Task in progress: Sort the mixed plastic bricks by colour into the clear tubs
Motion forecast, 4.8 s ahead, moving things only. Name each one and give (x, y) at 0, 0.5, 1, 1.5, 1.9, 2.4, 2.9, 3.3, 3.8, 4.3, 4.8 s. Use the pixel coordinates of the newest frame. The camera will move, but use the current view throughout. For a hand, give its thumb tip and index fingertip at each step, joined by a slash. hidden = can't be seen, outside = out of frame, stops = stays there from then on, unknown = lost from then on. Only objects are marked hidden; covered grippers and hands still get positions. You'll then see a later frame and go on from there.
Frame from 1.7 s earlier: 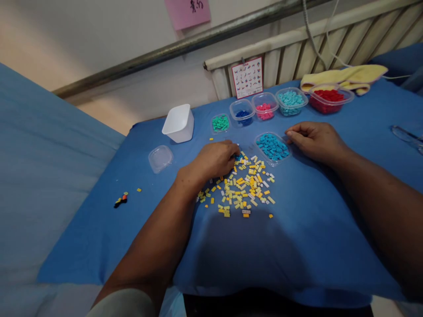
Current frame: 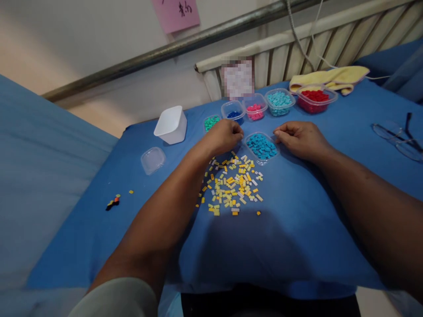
left hand: (240, 138)/(241, 141) (226, 157)/(231, 152) (225, 158)/(232, 155) (230, 158)/(239, 158) (228, 158)/(237, 158) (228, 157)/(236, 159) (256, 144)/(263, 141) (258, 145)/(263, 142) (186, 156)/(190, 153) (179, 175)/(185, 173) (179, 178)/(185, 174)

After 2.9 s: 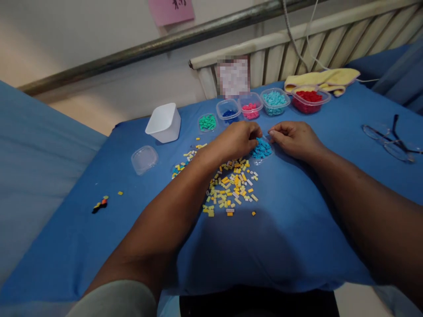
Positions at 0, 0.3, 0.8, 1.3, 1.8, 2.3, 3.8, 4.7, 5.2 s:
small blue bricks: hidden hidden (177, 172) (177, 172) (177, 172) (173, 177) (182, 185) (178, 185) (176, 184)
left hand: (251, 143)/(258, 141) (253, 144)/(258, 142) (179, 155)/(184, 153) (172, 175)/(178, 173) (172, 179)/(178, 174) (167, 184)/(174, 180) (178, 187)/(189, 184) (181, 191)/(188, 190) (175, 187)/(181, 183)

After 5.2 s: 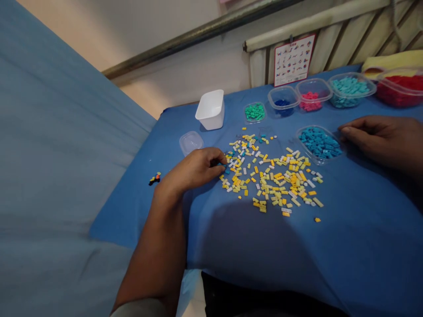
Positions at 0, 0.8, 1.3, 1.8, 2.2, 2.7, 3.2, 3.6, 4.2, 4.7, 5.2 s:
small blue bricks: (226, 166) (244, 158) hidden hidden hidden hidden hidden hidden hidden hidden hidden
left hand: (224, 169)/(228, 166) (242, 163)/(240, 160) (303, 136)/(308, 135) (315, 125)/(322, 126) (297, 117)/(305, 114) (223, 153)/(227, 152) (224, 151)/(230, 148) (226, 149)/(231, 146) (231, 150)/(235, 150) (232, 155)/(238, 153) (234, 152)/(236, 154)
right hand: (344, 133)/(341, 134) (342, 127)/(337, 133) (341, 124)/(333, 129) (340, 124)/(332, 127) (340, 125)/(333, 129) (342, 129)/(337, 132) stops

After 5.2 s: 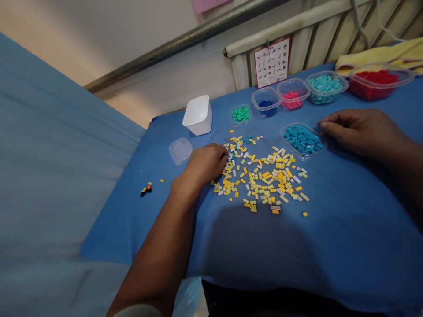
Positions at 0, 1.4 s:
left hand: (223, 156)/(226, 158) (293, 123)/(293, 125)

